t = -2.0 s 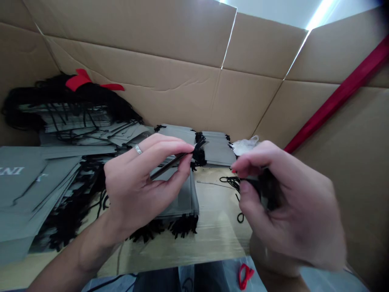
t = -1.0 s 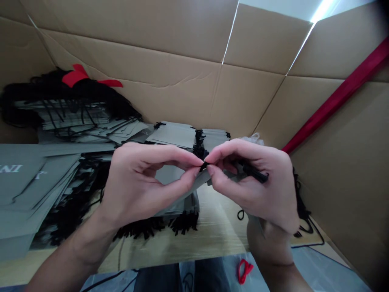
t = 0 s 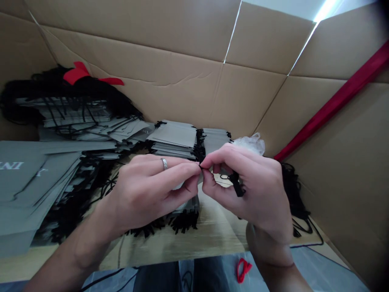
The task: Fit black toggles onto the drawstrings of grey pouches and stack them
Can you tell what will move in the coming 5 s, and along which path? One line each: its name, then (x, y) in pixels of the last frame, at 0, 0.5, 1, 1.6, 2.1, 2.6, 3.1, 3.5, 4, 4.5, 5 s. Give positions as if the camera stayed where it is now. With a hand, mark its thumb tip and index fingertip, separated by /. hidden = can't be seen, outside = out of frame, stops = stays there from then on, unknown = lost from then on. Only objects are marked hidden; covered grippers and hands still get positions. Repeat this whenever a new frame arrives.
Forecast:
grey drawstring pouch: (185, 187) (193, 192) (185, 204) (189, 195) (189, 197) (193, 218) (193, 213) (203, 219) (185, 186) (182, 179) (174, 205)
grey drawstring pouch: (237, 182) (242, 173) (242, 177) (234, 165) (234, 188) (244, 175) (243, 173) (248, 188) (252, 184) (253, 169) (252, 172)
left hand: (194, 172)/(203, 181) (198, 175)/(204, 179) (193, 171)/(201, 178) (194, 169)/(196, 176) (194, 168)/(199, 177) (193, 181)/(196, 181) (195, 177)/(197, 181) (196, 180)/(195, 183) (212, 163)/(209, 152) (208, 167)/(215, 155) (206, 169)/(211, 159)
right hand: (210, 167)/(205, 174) (212, 171)/(208, 172) (211, 173)/(207, 175) (207, 168)/(204, 167) (204, 163)/(203, 172) (209, 176)/(209, 178) (212, 168)/(209, 171) (211, 178)/(211, 184) (211, 162)/(212, 162) (212, 159)/(214, 161) (213, 160)/(215, 164)

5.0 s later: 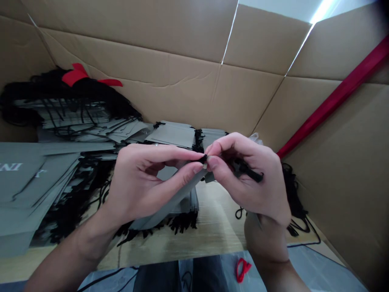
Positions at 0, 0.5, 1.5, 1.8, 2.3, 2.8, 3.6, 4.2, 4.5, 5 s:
grey drawstring pouch: (170, 204) (171, 198) (166, 211) (169, 208) (170, 175) (175, 175) (180, 214) (168, 212) (170, 211) (173, 217)
grey drawstring pouch: (246, 172) (244, 173) (247, 178) (246, 178) (239, 189) (241, 196) (242, 181) (238, 180) (241, 179) (235, 194)
left hand: (202, 169)/(206, 160) (200, 169)/(200, 155) (200, 171)/(201, 170) (199, 172)/(200, 167) (197, 169)/(201, 168) (199, 169)/(201, 169) (197, 173)/(199, 177) (194, 175)/(195, 184) (198, 171)/(197, 180) (202, 173)/(204, 177)
right hand: (209, 160)/(210, 164) (209, 165)/(208, 150) (204, 169)/(208, 165) (205, 172)/(208, 156) (207, 158)/(212, 164) (204, 175)/(213, 156) (206, 173)/(200, 173) (205, 177)/(200, 176) (203, 172)/(201, 162) (199, 171)/(203, 157)

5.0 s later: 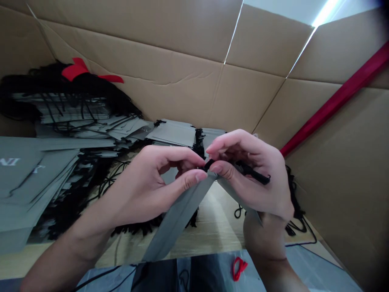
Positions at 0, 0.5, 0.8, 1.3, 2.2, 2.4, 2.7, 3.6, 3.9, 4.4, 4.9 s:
grey drawstring pouch: (177, 215) (176, 202) (175, 203) (184, 211) (186, 216) (183, 219) (176, 180) (183, 203) (182, 205) (182, 197) (190, 186)
grey drawstring pouch: (240, 193) (246, 174) (247, 175) (244, 174) (245, 176) (245, 177) (247, 174) (242, 196) (242, 199) (240, 176) (243, 175)
left hand: (206, 172)/(207, 175) (203, 159)/(211, 161) (198, 159)/(211, 158) (195, 170)/(201, 170) (195, 180)/(199, 180) (193, 181)/(199, 185) (199, 179)/(207, 165) (203, 169)/(207, 163) (202, 175)/(210, 170) (210, 174)/(192, 153) (204, 171)/(198, 184)
right hand: (203, 169)/(208, 155) (206, 166)/(209, 162) (213, 162)/(210, 159) (210, 169)/(207, 169) (212, 179)/(211, 179) (208, 180)/(208, 180) (211, 170)/(210, 168) (211, 155)/(214, 162) (213, 161)/(216, 167) (195, 189)/(196, 162) (204, 177)/(209, 167)

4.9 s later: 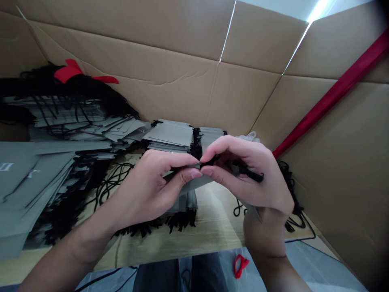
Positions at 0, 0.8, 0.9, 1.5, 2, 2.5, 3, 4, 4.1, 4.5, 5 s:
grey drawstring pouch: (185, 186) (191, 198) (194, 198) (186, 209) (185, 199) (175, 201) (177, 215) (179, 212) (181, 213) (175, 209) (171, 206)
grey drawstring pouch: (238, 174) (240, 180) (240, 180) (235, 199) (242, 173) (238, 173) (234, 172) (237, 200) (236, 203) (235, 194) (236, 175)
left hand: (200, 170)/(194, 184) (197, 183)/(197, 195) (199, 183)/(198, 194) (205, 192)/(188, 218) (198, 179)/(204, 181) (198, 165)/(196, 165) (197, 177)/(201, 178) (202, 173)/(203, 173) (201, 174)/(203, 176) (205, 178)/(203, 169) (201, 169)/(199, 159)
right hand: (200, 177)/(204, 166) (203, 202)/(210, 182) (203, 202)/(211, 182) (211, 232)/(213, 189) (197, 191)/(203, 177) (218, 181)/(216, 146) (192, 187)/(201, 171) (211, 161)/(206, 170) (212, 162)/(205, 171) (205, 159)/(209, 165) (196, 171)/(209, 149)

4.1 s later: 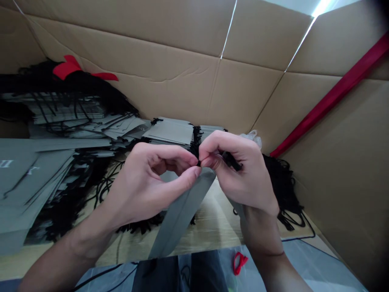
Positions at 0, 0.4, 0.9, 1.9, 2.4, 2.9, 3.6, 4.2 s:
grey drawstring pouch: (180, 211) (173, 207) (170, 204) (173, 201) (177, 200) (174, 203) (170, 214) (170, 211)
grey drawstring pouch: (236, 201) (234, 192) (235, 173) (239, 178) (224, 159) (258, 164) hidden hidden
left hand: (201, 172)/(202, 174) (204, 176)/(202, 167) (200, 166)/(198, 157) (198, 159)/(205, 153) (198, 162)/(204, 156) (203, 165)/(210, 157) (194, 167)/(201, 165) (205, 175)/(203, 163)
right hand: (211, 160)/(204, 169) (204, 157)/(208, 163) (195, 169)/(208, 146) (201, 159)/(200, 153) (218, 158)/(209, 138) (210, 169)/(199, 141) (207, 185)/(190, 153) (209, 175)/(201, 156)

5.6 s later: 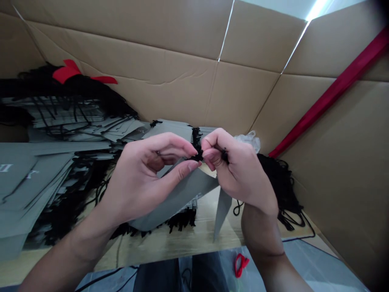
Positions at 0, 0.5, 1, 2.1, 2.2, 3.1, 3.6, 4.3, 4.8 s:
grey drawstring pouch: (177, 199) (180, 198) (184, 198) (189, 196) (189, 196) (191, 195) (190, 196) (186, 196) (183, 201)
grey drawstring pouch: (224, 204) (229, 211) (246, 211) (243, 203) (243, 204) (239, 208) (234, 210) (221, 198) (220, 204)
left hand: (205, 169)/(200, 157) (201, 177)/(202, 176) (199, 179)/(200, 180) (199, 168)/(207, 161) (200, 167)/(208, 161) (205, 177)/(194, 161) (200, 169)/(200, 172) (200, 169)/(198, 177) (195, 170)/(195, 179)
right hand: (200, 153)/(207, 161) (209, 171)/(195, 153) (202, 181)/(209, 176) (207, 168)/(219, 168) (206, 168)/(219, 167) (199, 174)/(211, 166) (198, 175)/(205, 164) (203, 159)/(206, 166) (209, 160)/(209, 164)

